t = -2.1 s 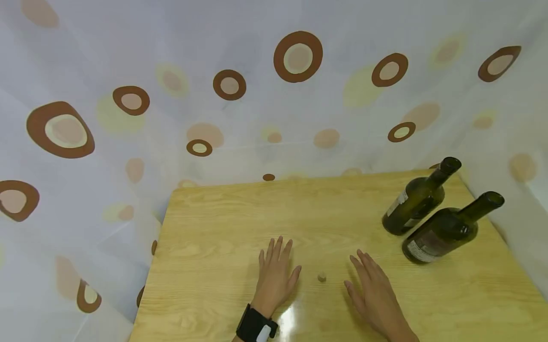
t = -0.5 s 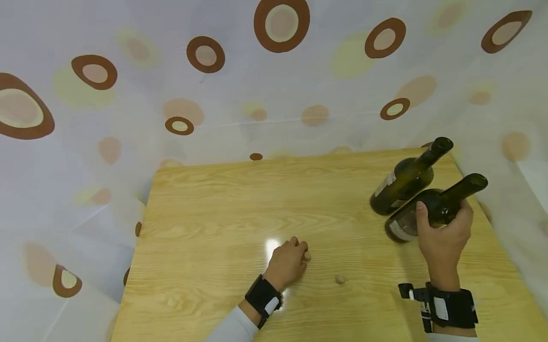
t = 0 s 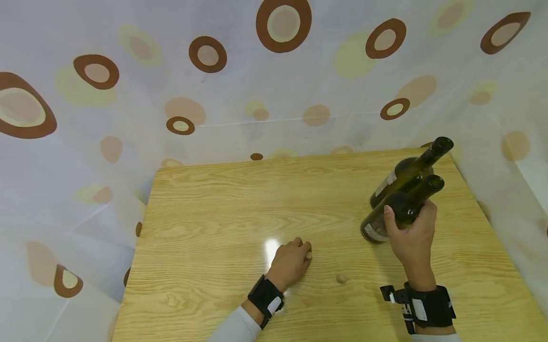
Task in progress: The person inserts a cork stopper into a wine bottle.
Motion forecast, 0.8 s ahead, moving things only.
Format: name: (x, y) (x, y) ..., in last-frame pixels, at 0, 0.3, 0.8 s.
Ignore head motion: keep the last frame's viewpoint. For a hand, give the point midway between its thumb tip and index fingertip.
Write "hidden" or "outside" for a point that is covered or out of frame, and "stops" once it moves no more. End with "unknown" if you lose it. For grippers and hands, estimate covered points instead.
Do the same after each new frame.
dark green wine bottle: (396, 211) (382, 209) (356, 210)
tan cork stopper: (309, 256) (299, 247) (289, 239)
left hand: (314, 250) (305, 243) (296, 236)
right hand: (402, 198) (388, 198) (360, 200)

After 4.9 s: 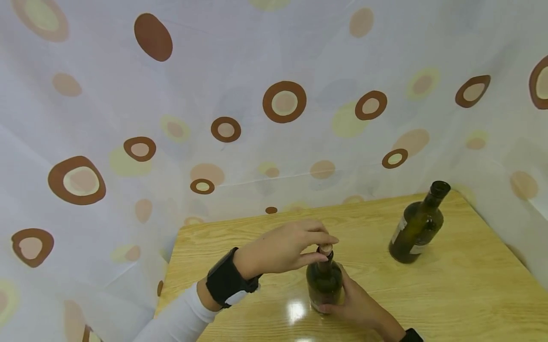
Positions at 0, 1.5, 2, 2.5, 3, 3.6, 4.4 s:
dark green wine bottle: (325, 279) (323, 281) (323, 280) (323, 273) (322, 274) (294, 244) (282, 226)
tan cork stopper: (325, 248) (324, 250) (324, 247) (325, 248) (323, 246) (289, 210) (273, 188)
left hand: (337, 250) (334, 251) (334, 248) (326, 250) (326, 265) (299, 234) (285, 214)
right hand: (326, 275) (325, 277) (323, 277) (332, 271) (331, 271) (304, 240) (298, 220)

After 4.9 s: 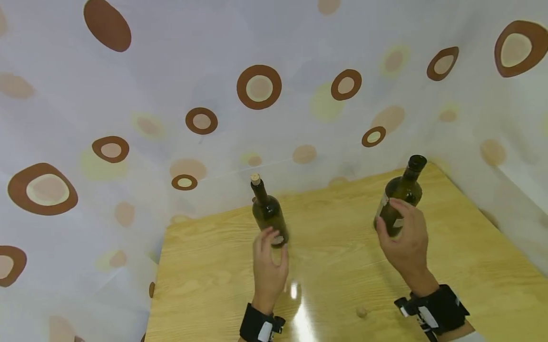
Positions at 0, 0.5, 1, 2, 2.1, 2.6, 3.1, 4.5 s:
dark green wine bottle: (400, 199) (400, 199) (397, 200) (367, 227) (364, 230) (351, 240) (337, 252) (318, 268)
tan cork stopper: (361, 312) hidden hidden hidden hidden (313, 247) (316, 230) (318, 240)
left hand: (290, 236) (369, 308) (372, 313) (336, 271) (331, 265) (323, 245) (323, 229) (327, 240)
right hand: (387, 208) (406, 185) (400, 186) (370, 217) (367, 219) (352, 231) (337, 244) (318, 261)

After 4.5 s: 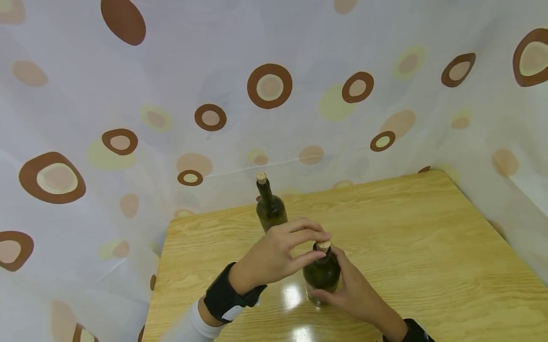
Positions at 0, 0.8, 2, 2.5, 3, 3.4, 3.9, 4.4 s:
dark green wine bottle: (321, 272) (320, 274) (320, 274) (319, 274) (317, 272) (317, 273) (318, 271) (325, 237)
tan cork stopper: (324, 244) (321, 246) (321, 246) (320, 244) (321, 244) (320, 244) (321, 242) (330, 202)
left hand: (331, 244) (328, 245) (331, 247) (331, 245) (319, 256) (324, 266) (323, 263) (329, 230)
right hand: (321, 264) (324, 267) (322, 267) (322, 267) (326, 271) (328, 272) (329, 268) (335, 235)

